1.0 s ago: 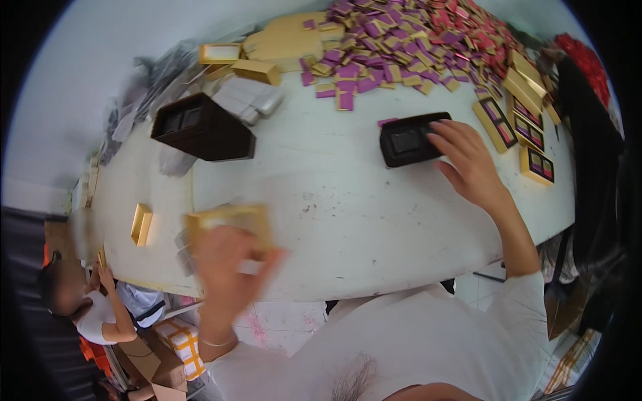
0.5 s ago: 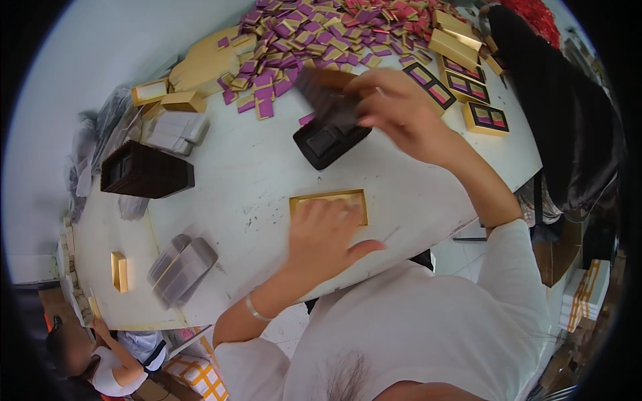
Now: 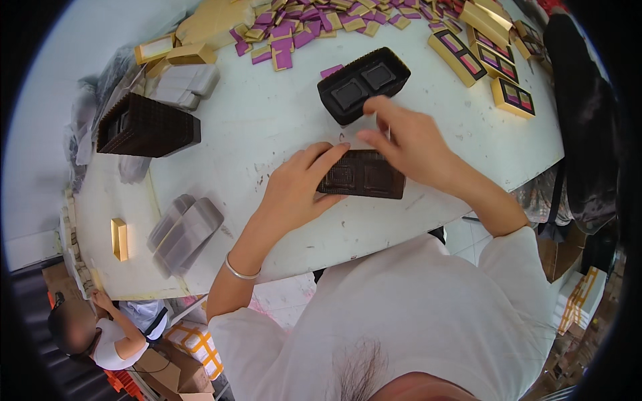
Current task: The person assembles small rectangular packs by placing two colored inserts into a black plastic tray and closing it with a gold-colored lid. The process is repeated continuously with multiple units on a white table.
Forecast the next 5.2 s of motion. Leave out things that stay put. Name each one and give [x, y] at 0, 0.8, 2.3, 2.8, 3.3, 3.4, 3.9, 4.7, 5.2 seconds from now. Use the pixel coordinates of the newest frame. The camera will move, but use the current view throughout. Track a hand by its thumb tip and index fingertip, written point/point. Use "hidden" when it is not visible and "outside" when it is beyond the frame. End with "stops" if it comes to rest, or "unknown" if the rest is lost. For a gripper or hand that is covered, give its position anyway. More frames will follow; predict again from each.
gold cardboard box: [361, 175] [374, 167] [410, 154] [421, 142] [427, 131] stops
black two-slot plastic tray: [361, 173] [374, 166] [410, 152] [422, 140] [427, 129] stops
purple and gold packet: hidden hidden hidden [382, 6] [403, 154] [403, 150] [413, 140] [417, 144] [411, 140]
left hand: [340, 199]/[344, 141] [362, 198]/[365, 149] [402, 178]/[398, 139] [409, 165]/[404, 122] [410, 163]/[406, 119] [411, 162]/[405, 118] [411, 164]/[408, 111] [417, 164]/[411, 138] [408, 148]/[407, 128]
right hand: [366, 147]/[369, 123] [419, 186]/[404, 171] [433, 54]/[435, 51] [377, 19]/[373, 5] [407, 169]/[413, 151] [408, 166]/[411, 146] [408, 162]/[416, 146] [442, 5]/[442, 2] [463, 43]/[452, 27]

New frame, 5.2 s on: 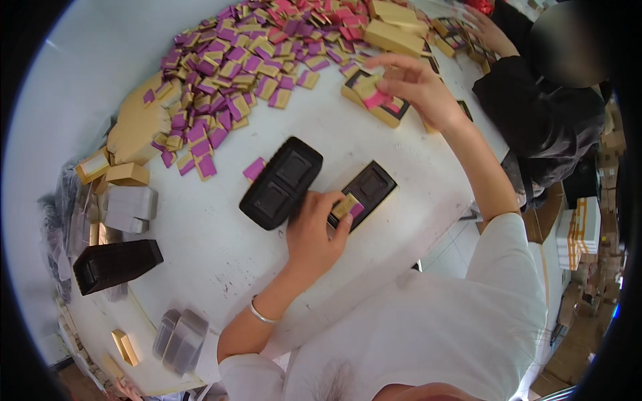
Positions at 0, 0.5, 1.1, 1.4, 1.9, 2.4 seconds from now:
gold cardboard box: [362, 197] [359, 195] [359, 197] [359, 196] [400, 175] [427, 137]
black two-slot plastic tray: [361, 195] [359, 194] [358, 195] [359, 194] [407, 171] [431, 130]
purple and gold packet: [348, 209] [349, 201] [348, 203] [348, 205] [408, 181] hidden
pink and gold packet: [372, 92] [375, 183] [373, 188] hidden hidden hidden
left hand: [347, 217]/[341, 199] [356, 226]/[352, 198] [353, 226]/[349, 199] [354, 227]/[343, 206] [362, 265]/[352, 239] [139, 334]/[132, 332]
right hand: [377, 85]/[362, 69] [380, 177]/[378, 169] [371, 192]/[367, 178] [360, 214]/[354, 201] [413, 190]/[406, 168] [413, 135]/[407, 115]

